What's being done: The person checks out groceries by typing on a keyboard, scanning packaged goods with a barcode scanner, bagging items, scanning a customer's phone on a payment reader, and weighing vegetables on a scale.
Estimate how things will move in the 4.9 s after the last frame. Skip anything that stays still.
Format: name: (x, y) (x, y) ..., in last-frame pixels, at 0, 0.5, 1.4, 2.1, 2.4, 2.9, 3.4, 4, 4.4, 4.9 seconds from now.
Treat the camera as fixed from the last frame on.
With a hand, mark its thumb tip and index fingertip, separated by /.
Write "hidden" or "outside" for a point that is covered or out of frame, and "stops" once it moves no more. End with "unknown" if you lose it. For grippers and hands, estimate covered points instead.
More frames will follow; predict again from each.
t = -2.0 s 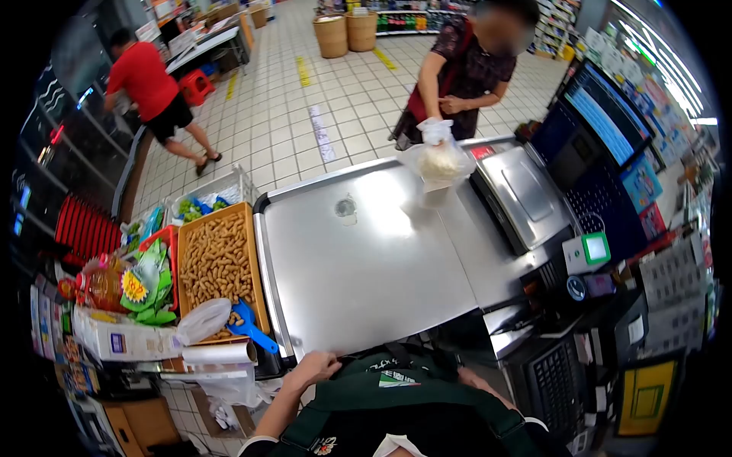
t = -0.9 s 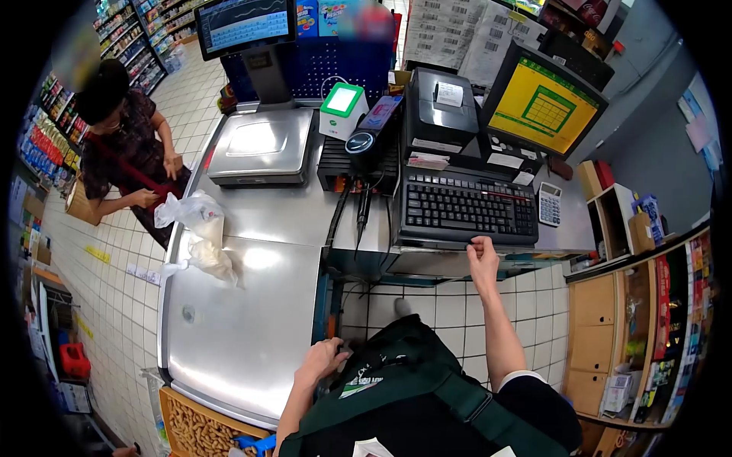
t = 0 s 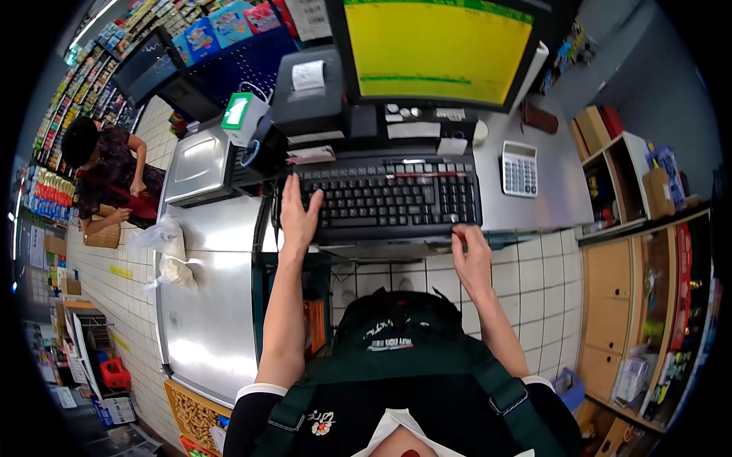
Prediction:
clear plastic bag with a pale food block: (162, 238) (162, 238) (162, 238) (162, 238) (162, 238) (162, 238) (162, 238) (162, 238) (164, 236) (177, 245)
black handheld barcode scanner: (278, 205) (278, 205) (278, 205) (278, 205) (278, 205) (278, 205) (278, 205) (278, 205) (279, 217) (223, 221)
left hand: (318, 192)/(294, 174) (292, 189)/(285, 180) (290, 190)/(286, 183) (356, 206)/(342, 190) (435, 239)/(430, 213) (387, 251)/(380, 233) (346, 275)/(342, 278) (193, 277)/(192, 279) (138, 238)/(131, 241) (147, 241)/(146, 243)
right hand: (455, 237)/(456, 231) (461, 230)/(469, 214) (455, 212)/(460, 195) (468, 237)/(479, 219) (457, 237)/(467, 218) (472, 236)/(482, 217) (366, 264)/(363, 244) (270, 219)/(288, 201) (274, 228)/(281, 226) (223, 236)/(231, 223)

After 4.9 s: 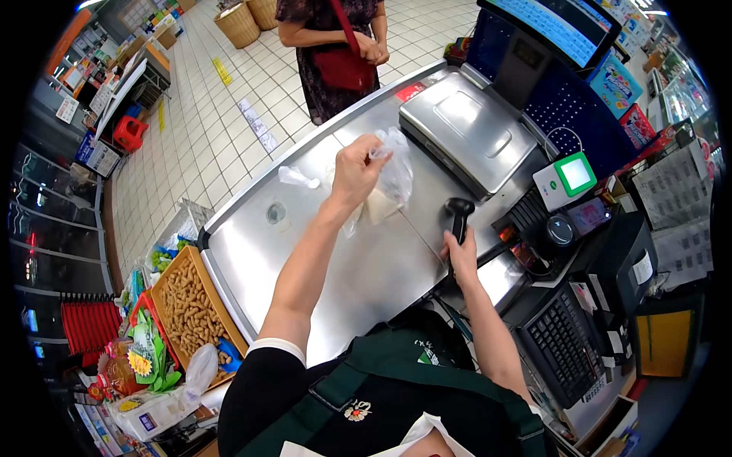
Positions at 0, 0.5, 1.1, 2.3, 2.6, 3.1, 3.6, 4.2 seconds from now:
clear plastic bag with a pale food block: (387, 177) (400, 218) (398, 228) (408, 217) (377, 233) stops
white and blue packet: hidden hidden (402, 224) (441, 256) (372, 275) (332, 277) stops
black handheld barcode scanner: (459, 219) (452, 208) (452, 208) (452, 208) (452, 208) (479, 227) (370, 323) (378, 324)
left hand: (384, 153)/(380, 153) (405, 252)/(396, 251) (370, 215)/(367, 219) (393, 270)/(408, 257) (377, 282)/(363, 251) (341, 287)/(324, 272) (336, 295)/(321, 281) (339, 292)/(322, 281)
right hand: (447, 233)/(458, 225) (420, 232)/(426, 203) (443, 241)/(436, 231) (470, 291)/(467, 299) (469, 235)/(469, 231) (458, 234)/(461, 238) (378, 341)/(384, 322) (383, 346)/(384, 323)

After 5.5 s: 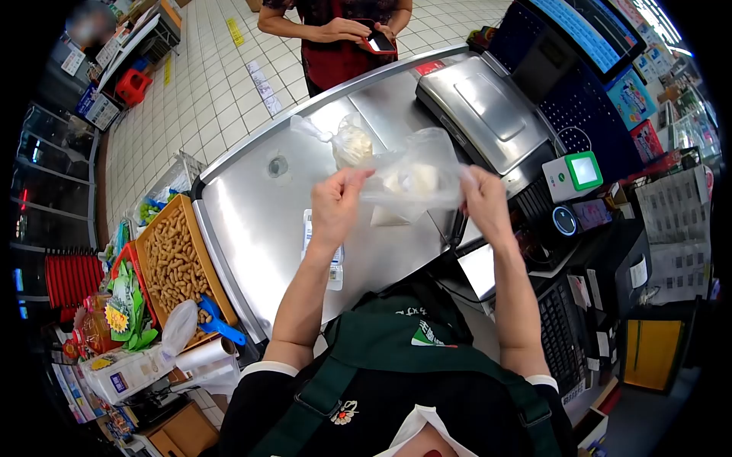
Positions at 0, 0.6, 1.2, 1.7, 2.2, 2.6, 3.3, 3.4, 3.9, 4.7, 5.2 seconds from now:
clear plastic bag with a pale food block: (414, 179) (499, 89) (488, 85) (482, 85) (482, 85) (463, 94) (429, 145) (413, 162) (404, 164) (396, 211) (415, 169)
white and blue packet: (321, 251) (321, 251) (321, 251) (321, 251) (321, 251) (321, 251) (328, 242) (326, 246) (379, 222) (392, 205) (417, 182)
left hand: (366, 174)/(375, 173) (491, 80)/(507, 75) (458, 109)/(456, 97) (372, 247)/(375, 241) (338, 233)/(339, 227) (313, 257)/(283, 239) (339, 258)/(304, 228) (331, 257)/(301, 227) (352, 247)/(385, 189) (396, 172)/(397, 171) (364, 197)/(366, 184)
right hand: (458, 175)/(459, 188) (516, 36)/(514, 55) (465, 97)/(465, 94) (539, 35)/(542, 31) (535, 16)/outside (467, 93)/(477, 80) (448, 94)/(443, 92) (429, 117)/(422, 116) (396, 115)/(388, 126) (404, 172)/(396, 168) (465, 107)/(446, 106)

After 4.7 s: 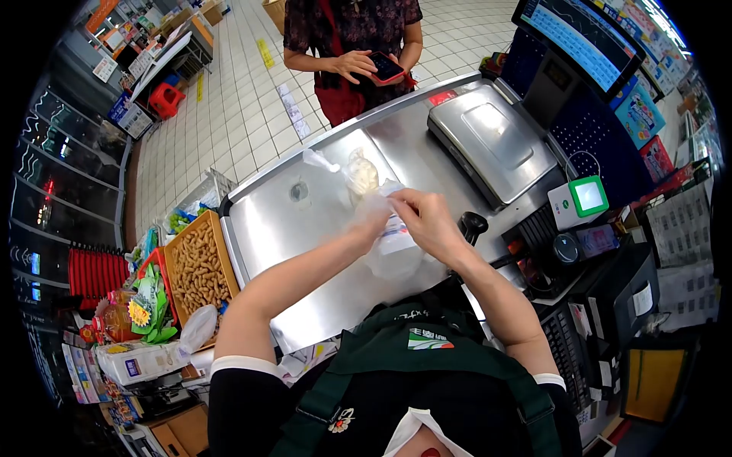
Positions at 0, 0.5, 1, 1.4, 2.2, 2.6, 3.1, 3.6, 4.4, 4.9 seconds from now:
clear plastic bag with a pale food block: (395, 238) (405, 202) (398, 189) (401, 187) (428, 206) (414, 190) (366, 167) (367, 161) (366, 186) (377, 206)
small knotted bag of pale food: (363, 176) (363, 176) (363, 176) (334, 160) (409, 194) (419, 206) (370, 179) (368, 182) (377, 191) (382, 217)
white and blue packet: (395, 232) (407, 213) (413, 200) (413, 200) (404, 214) (400, 221) hidden hidden (356, 200) (371, 185)
left hand: (400, 202)/(402, 201) (363, 225)/(365, 214) (349, 170)/(345, 160) (323, 139)/(321, 156) (430, 217)/(431, 199) (359, 185)/(357, 182) (312, 160)/(313, 157) (318, 145)/(322, 152) (332, 184)/(330, 179) (349, 212)/(345, 208)
right hand: (398, 204)/(392, 200) (454, 143)/(438, 142) (439, 197)/(433, 166) (435, 201)/(431, 163) (452, 196)/(459, 150) (458, 152)/(449, 147) (402, 151)/(396, 139) (515, 257)/(512, 249) (508, 316)/(504, 310) (494, 314)/(490, 308)

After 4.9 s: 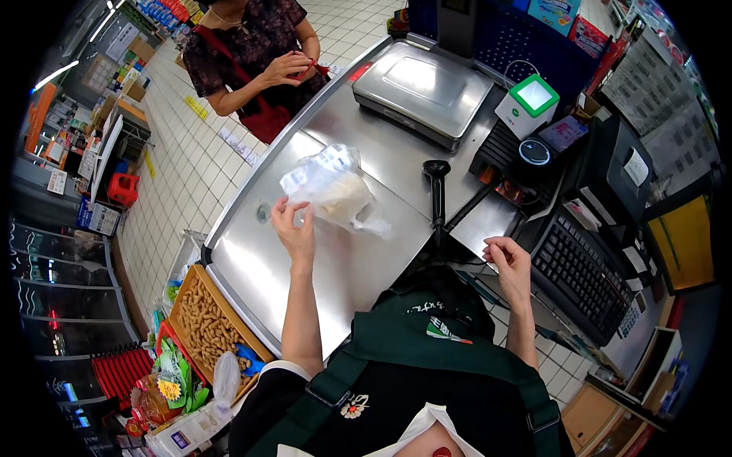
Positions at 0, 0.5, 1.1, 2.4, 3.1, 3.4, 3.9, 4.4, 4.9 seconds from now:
clear plastic bag with a pale food block: (332, 190) (309, 158) (300, 158) (305, 160) (310, 157) (311, 155) stops
small knotted bag of pale food: (342, 200) (315, 160) (304, 156) (308, 157) (315, 154) (317, 152) (321, 150) stops
white and blue packet: (318, 174) (320, 191) (309, 190) (324, 188) (322, 186) (320, 187) (317, 187) stops
left hand: (310, 207)/(304, 205) (240, 158)/(237, 159) (269, 177)/(250, 165) (300, 186)/(277, 168) (317, 164)/(292, 154) (333, 176)/(303, 146) (331, 179)/(304, 146) (319, 202)/(312, 207) (403, 253)/(398, 255)
right hand: (491, 245)/(484, 241) (380, 203)/(373, 190) (329, 163)/(317, 138) (494, 221)/(493, 213) (617, 330)/(621, 330) (613, 328)/(622, 327) (613, 331)/(620, 331) (603, 337)/(610, 342) (603, 339)/(614, 342)

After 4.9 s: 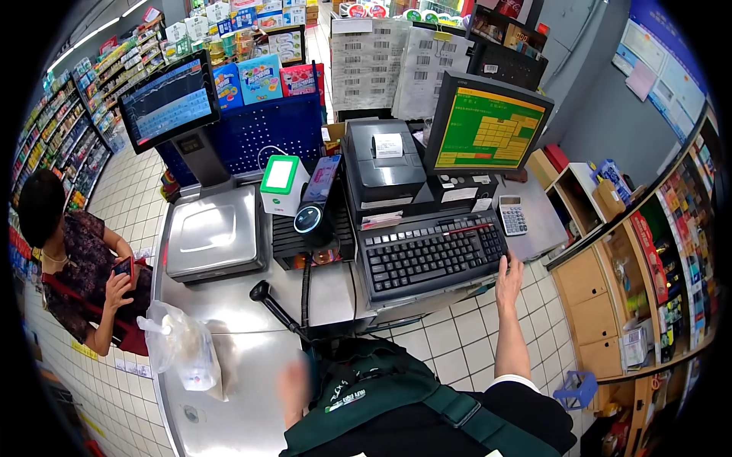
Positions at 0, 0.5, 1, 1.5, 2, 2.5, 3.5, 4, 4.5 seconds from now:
black handheld barcode scanner: (270, 302) (270, 302) (270, 302) (270, 302) (327, 295) (329, 271) stops
green and white payment reader: (282, 183) (282, 183) (282, 183) (282, 183) (282, 183) (282, 183) (283, 181) (245, 196) (199, 235)
left hand: (298, 365)/(297, 369) (294, 365)/(294, 368) (288, 359)/(292, 362) (285, 323)/(280, 320) (336, 322)/(322, 316) (342, 279)/(328, 279) (300, 196)/(256, 188) (259, 210)/(222, 207) (216, 238)/(188, 249)
right hand: (501, 260)/(514, 249) (505, 253)/(511, 250) (369, 340)/(362, 339) (421, 384)/(387, 363) (412, 361)/(382, 350) (409, 350)/(382, 336) (396, 335)/(368, 318) (394, 329)/(367, 318) (391, 334)/(363, 325)

